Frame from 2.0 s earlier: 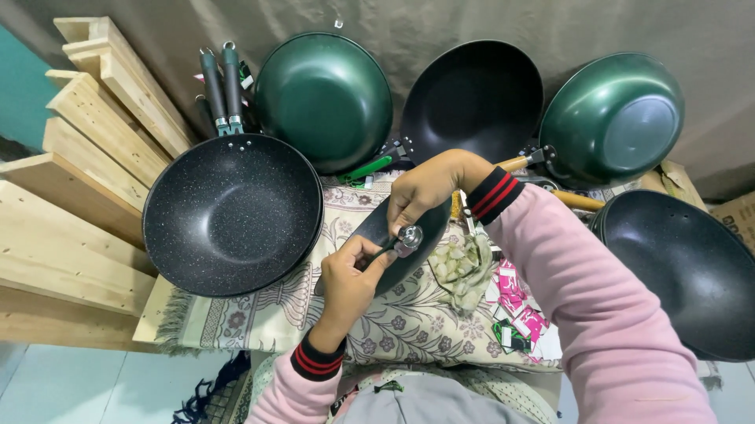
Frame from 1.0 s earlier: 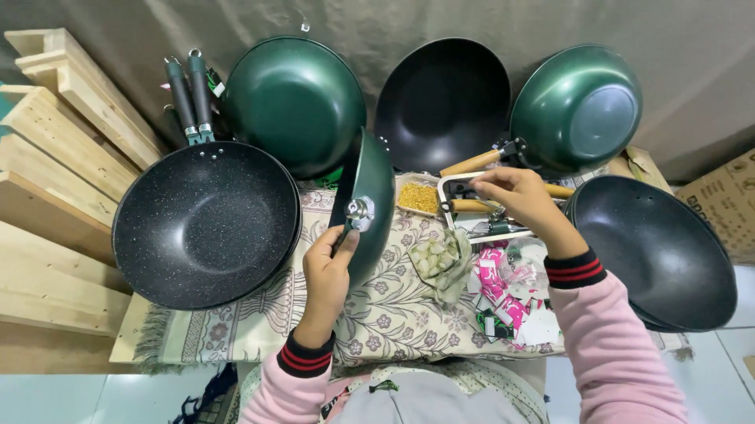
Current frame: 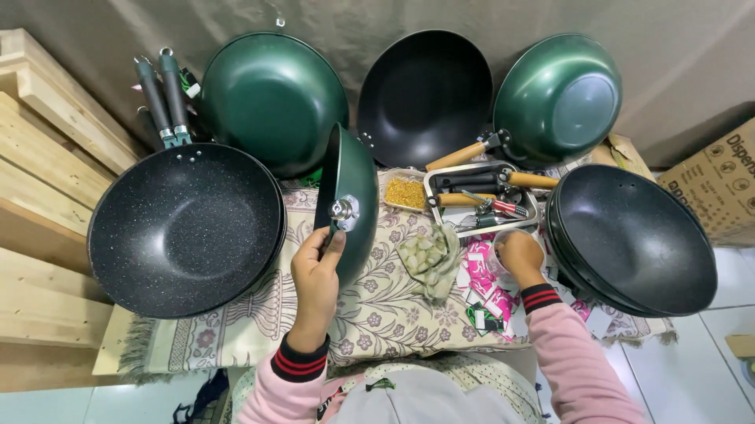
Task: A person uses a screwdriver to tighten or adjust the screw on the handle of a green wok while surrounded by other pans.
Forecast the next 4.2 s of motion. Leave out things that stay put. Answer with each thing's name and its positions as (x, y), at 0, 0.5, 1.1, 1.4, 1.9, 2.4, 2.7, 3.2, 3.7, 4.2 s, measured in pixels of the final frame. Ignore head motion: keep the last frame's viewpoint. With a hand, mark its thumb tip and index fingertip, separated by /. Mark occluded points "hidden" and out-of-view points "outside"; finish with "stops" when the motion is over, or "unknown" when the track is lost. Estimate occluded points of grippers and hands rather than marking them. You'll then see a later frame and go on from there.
left hand: (343, 226)/(353, 235) (349, 230)/(356, 233) (350, 241)/(356, 241) (350, 242)/(356, 243) (351, 242)/(357, 242) (345, 238)/(350, 237) (344, 240)/(349, 239) (350, 243)/(354, 242) stops
right hand: (499, 246)/(503, 245) (490, 225)/(495, 225) (355, 230)/(353, 233) (356, 228)/(353, 235) (353, 229)/(354, 230) (355, 238)/(354, 231) (353, 238)/(348, 226) (355, 227)/(348, 233) stops

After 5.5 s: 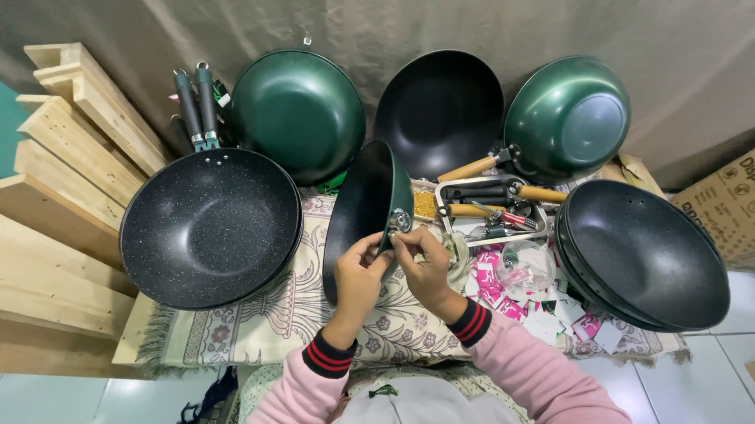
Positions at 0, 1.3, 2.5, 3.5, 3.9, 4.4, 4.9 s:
green wok with black interior: (366, 218) (398, 285) (404, 271) stops
red and white striped screwdriver: (510, 218) (510, 218) (507, 213) (431, 226) (425, 228) (397, 225) (392, 237)
left hand: (393, 252)/(389, 237) (346, 237)/(355, 213) (333, 238)/(341, 215) (333, 242)/(337, 217) (332, 242)/(336, 217) (380, 242)/(376, 220) (389, 247)/(389, 239)
right hand: (391, 236)/(395, 235) (449, 232)/(439, 209) (522, 219)/(519, 216) (432, 239)/(438, 228) (424, 240)/(430, 230) (398, 235)/(402, 230) (388, 248)/(397, 243)

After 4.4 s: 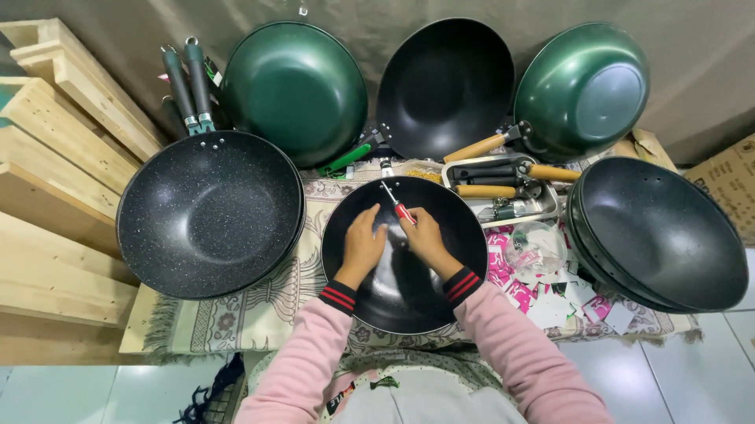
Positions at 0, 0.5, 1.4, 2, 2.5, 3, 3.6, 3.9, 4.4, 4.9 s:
red and white striped screwdriver: (401, 211) (395, 223) stops
left hand: (382, 228)/(379, 205) (392, 233)/(392, 224) (403, 252)/(387, 226) (405, 250)/(391, 233) (405, 251)/(388, 232) (409, 251)/(388, 231) (404, 253)/(386, 229) stops
right hand: (401, 220)/(405, 215) (391, 234)/(400, 228) (392, 228)/(392, 227) (389, 240)/(392, 232) stops

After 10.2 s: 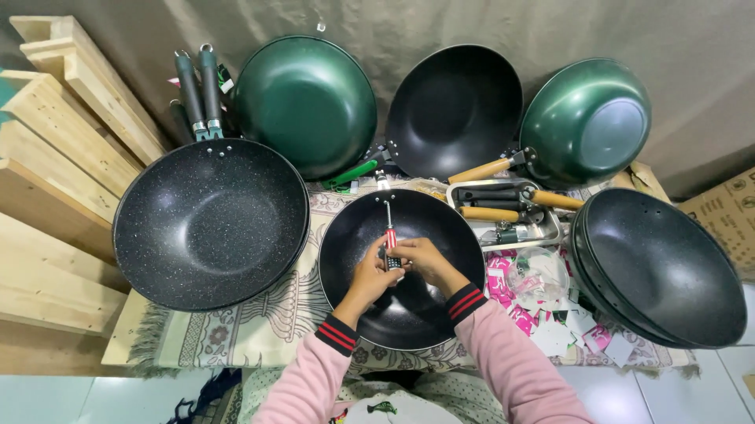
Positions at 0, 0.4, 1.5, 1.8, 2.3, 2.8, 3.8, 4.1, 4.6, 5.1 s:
right hand: (386, 251)/(388, 249) (386, 252)/(388, 249) (386, 251)/(389, 255) (387, 255)/(390, 254) (388, 255)/(388, 245) (393, 252)/(392, 245) (390, 255)/(387, 252) (389, 255)/(389, 251) (390, 260)/(397, 237) (390, 260)/(392, 255)

